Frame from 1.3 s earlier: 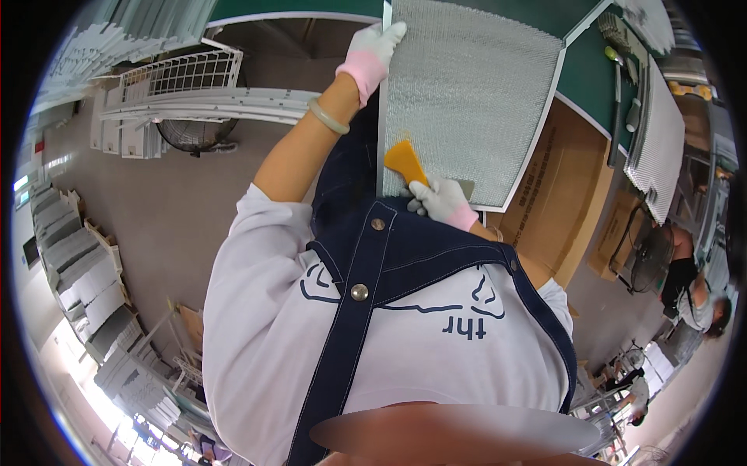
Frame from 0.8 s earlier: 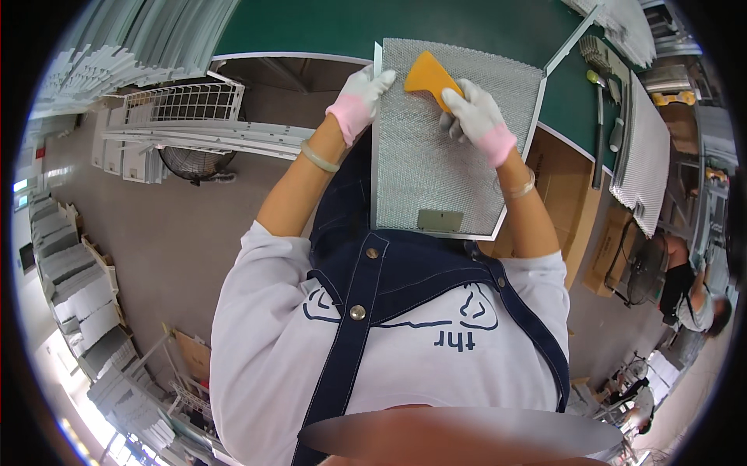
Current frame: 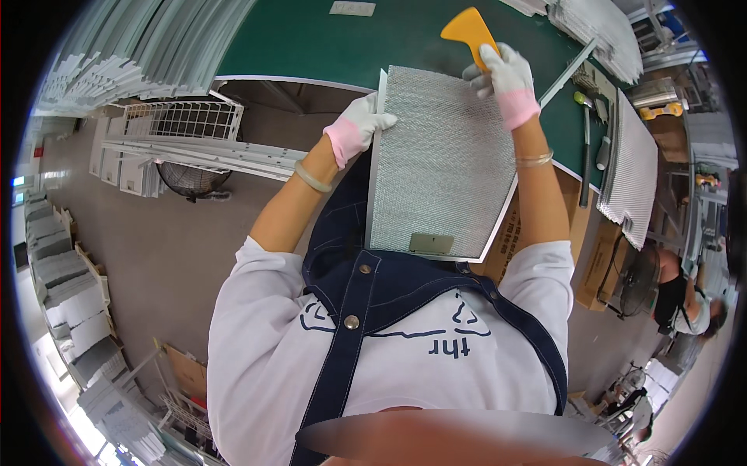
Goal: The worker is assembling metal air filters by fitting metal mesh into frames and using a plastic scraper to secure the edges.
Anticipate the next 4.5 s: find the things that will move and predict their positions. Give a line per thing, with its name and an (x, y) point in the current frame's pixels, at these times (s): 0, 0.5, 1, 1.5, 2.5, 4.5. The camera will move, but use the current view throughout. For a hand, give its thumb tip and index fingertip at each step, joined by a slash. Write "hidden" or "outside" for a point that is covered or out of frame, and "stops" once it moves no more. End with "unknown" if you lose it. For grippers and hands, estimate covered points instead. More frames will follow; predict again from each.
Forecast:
framed metal mesh filter: (444, 165) (454, 172) (452, 174) (456, 173) (454, 175) (498, 98)
yellow plastic scraper: (473, 35) (463, 48) (463, 48) (463, 48) (463, 48) hidden
left hand: (397, 121)/(406, 103) (414, 117)/(423, 102) (412, 118)/(403, 103) (404, 100)/(417, 99) (418, 99)/(422, 98) outside
right hand: (477, 48)/(471, 51) (422, 82)/(425, 73) (421, 83)/(425, 77) (418, 81)/(423, 76) (417, 81)/(420, 73) (630, 89)/(626, 78)

